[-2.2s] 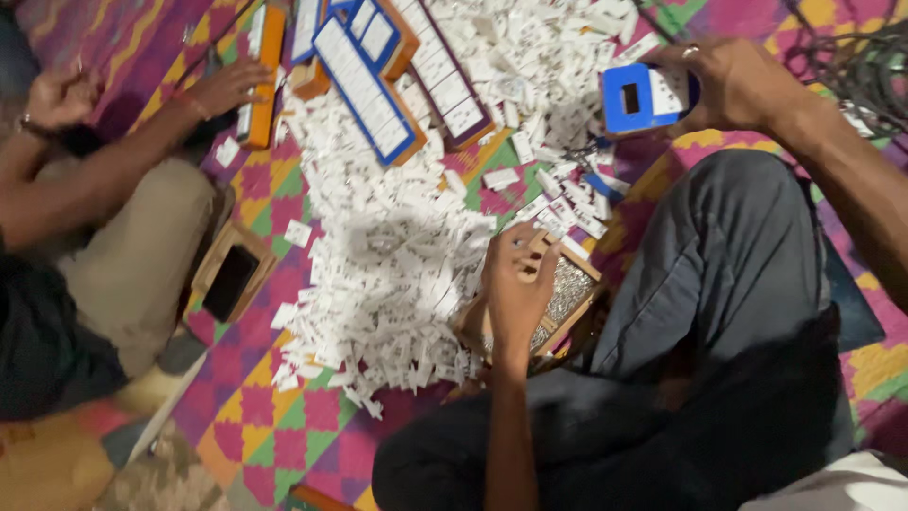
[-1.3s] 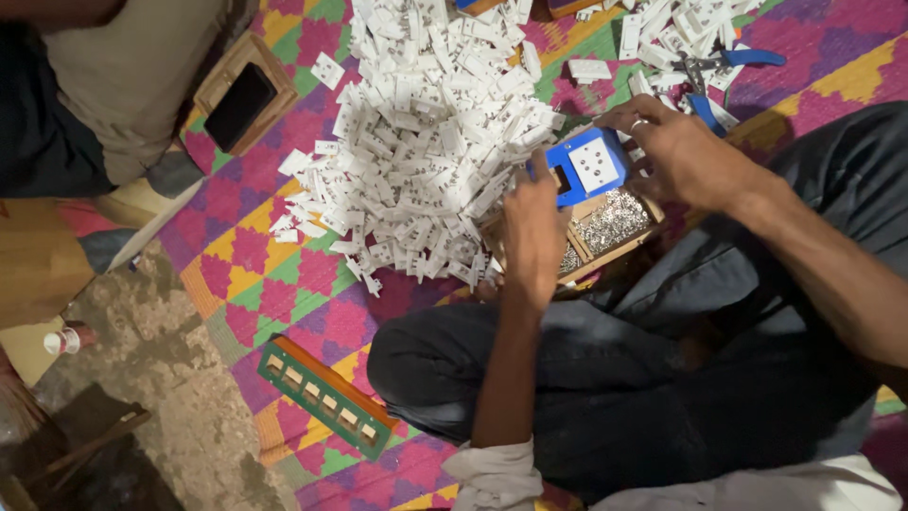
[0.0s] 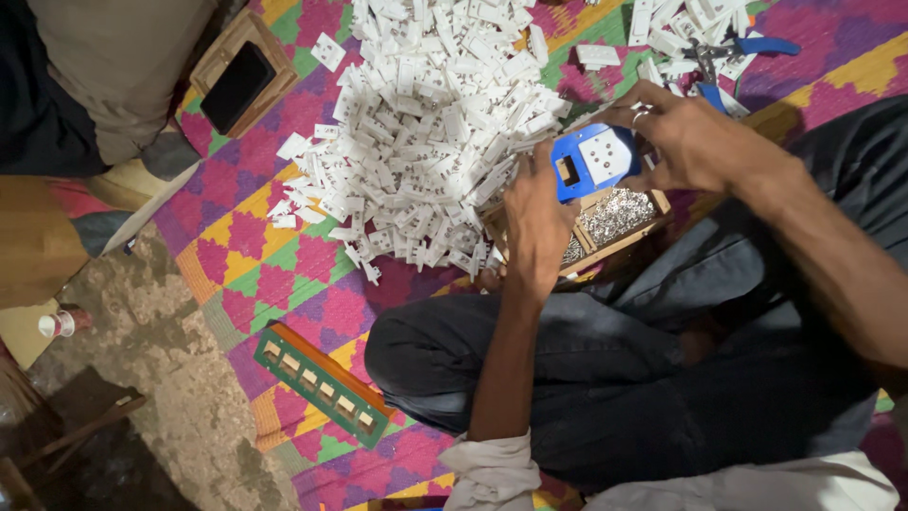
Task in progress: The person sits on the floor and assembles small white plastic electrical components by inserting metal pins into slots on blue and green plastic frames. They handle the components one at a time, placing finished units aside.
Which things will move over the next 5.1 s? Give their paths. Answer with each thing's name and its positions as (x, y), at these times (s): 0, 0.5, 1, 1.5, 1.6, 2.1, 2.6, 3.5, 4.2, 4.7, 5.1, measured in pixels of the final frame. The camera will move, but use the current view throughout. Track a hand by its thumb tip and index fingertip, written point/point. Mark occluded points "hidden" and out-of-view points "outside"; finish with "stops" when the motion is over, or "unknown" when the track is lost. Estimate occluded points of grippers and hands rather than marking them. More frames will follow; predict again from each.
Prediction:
blue faceplate with white socket: (592, 162) (593, 159) (592, 162) (652, 98) (660, 95) (605, 155) (602, 161) (603, 168) (594, 177) (756, 47) (739, 105)
small orange wooden box: (594, 148) (594, 146) (593, 151) (581, 155) (587, 155) (596, 157) (594, 152) (600, 156) (599, 162) (646, 89) (646, 89)
left hand: (577, 197)/(553, 146) (576, 200)/(547, 150) (577, 197)/(548, 143) (585, 197)/(536, 149) (598, 200)/(538, 151) (607, 212)/(558, 152) (594, 210)/(557, 142) (588, 206)/(559, 143) (584, 203)/(556, 157) (625, 195)/(567, 113) (625, 167)/(613, 148)
right hand: (627, 189)/(604, 114) (634, 184)/(609, 117) (610, 194)/(587, 118) (644, 165)/(683, 44) (635, 156)/(689, 26) (603, 164)/(659, 119) (633, 155)/(669, 138) (645, 194)/(615, 125) (602, 215)/(574, 143) (770, 125)/(783, 20) (741, 158)/(746, 64)

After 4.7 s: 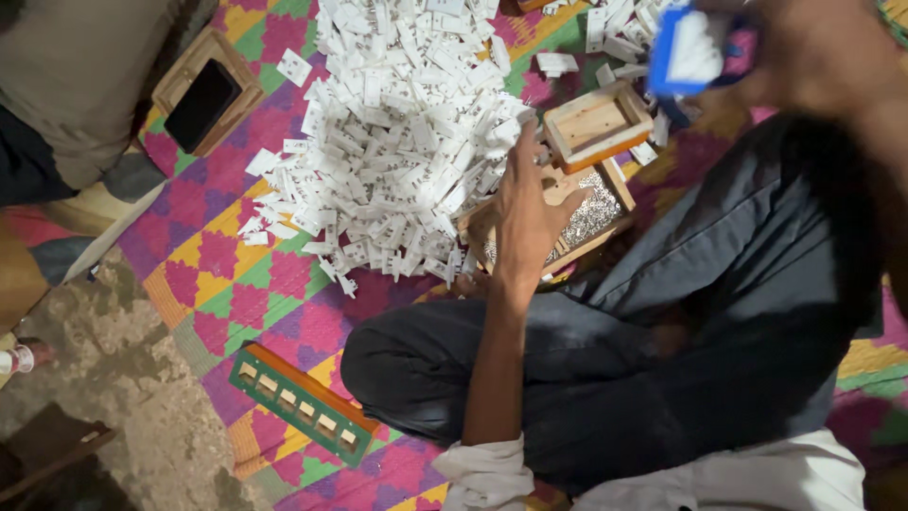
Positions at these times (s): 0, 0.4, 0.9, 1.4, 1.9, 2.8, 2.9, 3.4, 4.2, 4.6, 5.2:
blue faceplate with white socket: (698, 50) (686, 103) (560, 144) (485, 85) (494, 93) (485, 116) (507, 117) (535, 117) (496, 124) (527, 129) (539, 123)
left hand: (589, 192)/(529, 115) (586, 164)/(575, 148) (548, 158)/(532, 137) (515, 141)/(512, 106) (524, 108)/(506, 89) (516, 133)/(485, 110) (531, 141)/(504, 116) (559, 143)/(542, 117) (526, 148)/(503, 129) (549, 152)/(538, 139) (558, 151)/(547, 133)
right hand: (716, 121)/(720, 25) (692, 152)/(690, 65) (582, 159)/(571, 128) (579, 114)/(581, 100) (577, 186)/(564, 182) (558, 166)/(552, 158) (562, 133)/(554, 126) (571, 138)/(556, 122) (591, 200)/(596, 195) (588, 136)/(581, 124) (574, 142)/(561, 133)

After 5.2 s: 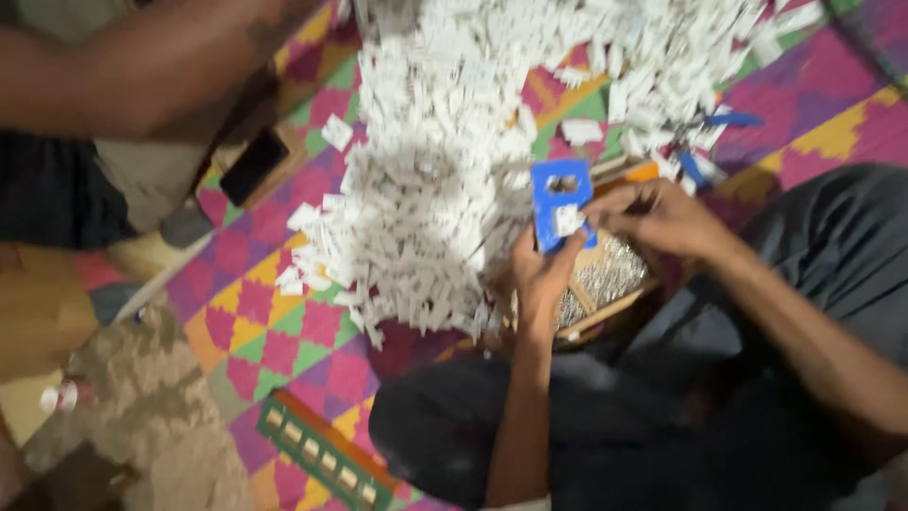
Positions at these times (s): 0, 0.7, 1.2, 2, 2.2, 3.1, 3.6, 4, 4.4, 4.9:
blue faceplate with white socket: (563, 204) (562, 204) (563, 203) (550, 200) (549, 202) (533, 194) (527, 212) (505, 208) (534, 215) (561, 230)
white plastic switch: hidden hidden hidden hidden hidden hidden hidden hidden (620, 131) (604, 208)
left hand: (580, 229)/(571, 213) (572, 230)/(553, 216) (577, 230)/(556, 216) (558, 226)/(551, 213) (558, 226)/(552, 214) (555, 223)/(518, 186) (524, 208)/(501, 199) (506, 206)/(481, 195) (539, 212)/(516, 195) (568, 232)/(552, 207)
right hand: (595, 223)/(584, 214) (597, 225)/(590, 210) (593, 224)/(592, 209) (582, 236)/(585, 216) (589, 237)/(575, 204) (610, 250)/(601, 230) (606, 264)/(595, 251) (636, 134)/(642, 122) (637, 119)/(631, 123) (615, 205)/(599, 195)

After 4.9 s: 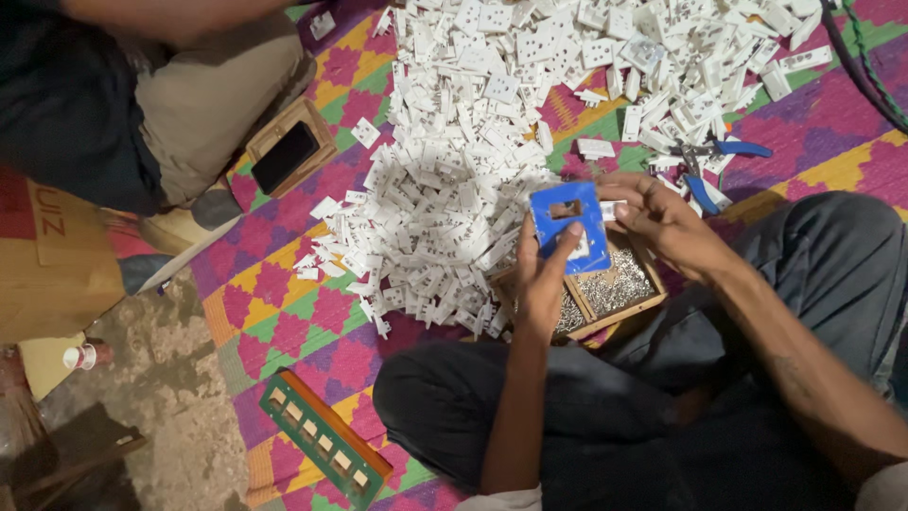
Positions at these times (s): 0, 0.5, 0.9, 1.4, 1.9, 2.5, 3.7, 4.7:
blue faceplate with white socket: (570, 229) (585, 244) (550, 236) (576, 242) (585, 243) stops
white plastic switch: (613, 212) (586, 228) (546, 220) (575, 225) (587, 226) (586, 228) (577, 238) (583, 234)
left hand: (576, 230)/(563, 207) (592, 243)/(582, 221) (558, 234)/(545, 214) (584, 241)/(571, 219) (593, 242)/(583, 222) (591, 242)/(580, 222) (584, 250)/(567, 229) (588, 247)/(571, 225)
right hand: (623, 209)/(609, 199) (633, 205)/(613, 195) (582, 323)/(583, 320) (606, 232)/(597, 226) (616, 227)/(600, 222) (612, 211)/(614, 237) (601, 236)/(596, 231) (608, 235)/(601, 229)

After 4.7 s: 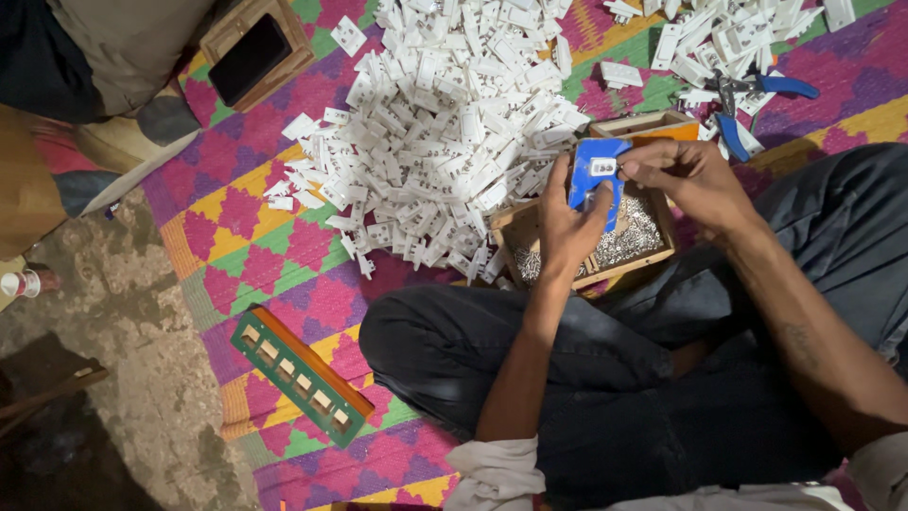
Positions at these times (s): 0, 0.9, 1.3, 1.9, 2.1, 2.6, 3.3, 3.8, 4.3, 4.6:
blue faceplate with white socket: (599, 182) (585, 186) (591, 188) (570, 157) (565, 159) (579, 159) (562, 154) (570, 162) (581, 164) (566, 166)
white plastic switch: (603, 166) (585, 166) (593, 169) (573, 183) (574, 184) (584, 185) (569, 180) (579, 184) (588, 188) (574, 189)
left hand: (607, 182)/(591, 155) (594, 181)/(577, 153) (603, 188)/(582, 158) (558, 157)/(556, 145) (565, 161)/(550, 150) (568, 161)/(564, 143) (547, 156)/(547, 144) (561, 161)/(552, 147) (567, 166)/(558, 150) (552, 167)/(538, 152)
right hand: (631, 169)/(623, 162) (613, 188)/(622, 169) (635, 173)/(639, 164) (588, 269)/(586, 262) (579, 257)/(570, 245) (614, 188)/(621, 154) (626, 234)/(628, 219) (633, 184)/(628, 175) (616, 192)/(612, 183) (587, 222)/(601, 145)

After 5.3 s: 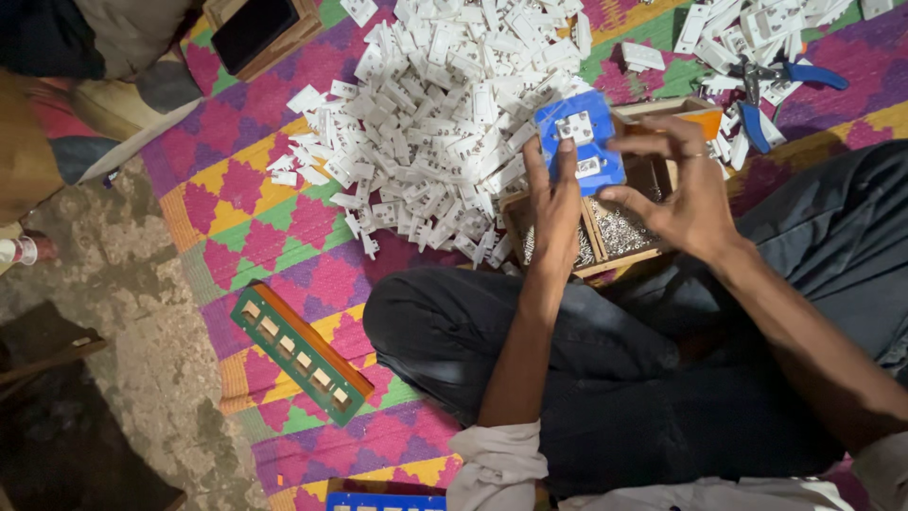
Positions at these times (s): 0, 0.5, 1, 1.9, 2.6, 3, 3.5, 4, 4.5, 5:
blue faceplate with white socket: (580, 143) (545, 145) (605, 162) (571, 155) (595, 169) (600, 169) (586, 165) (577, 157) (666, 60) (658, 102)
white plastic switch: (587, 168) (563, 170) hidden hidden hidden hidden (591, 190) (585, 179) (690, 63) (682, 97)
left hand: (563, 143)/(548, 126) (563, 147)/(527, 132) (629, 169)/(598, 128) (584, 156)/(551, 126) (609, 170)/(589, 133) (612, 169)/(595, 132) (587, 168)/(564, 131) (583, 159)/(560, 121) (537, 133)/(548, 114) (565, 133)/(554, 127)
right hand: (605, 197)/(649, 131) (590, 259)/(591, 252) (640, 157)/(632, 127) (612, 227)/(609, 211) (633, 155)/(628, 141) (627, 155)/(629, 141) (611, 177)/(648, 108) (620, 171)/(643, 121) (690, 100)/(684, 47) (674, 112)/(700, 60)

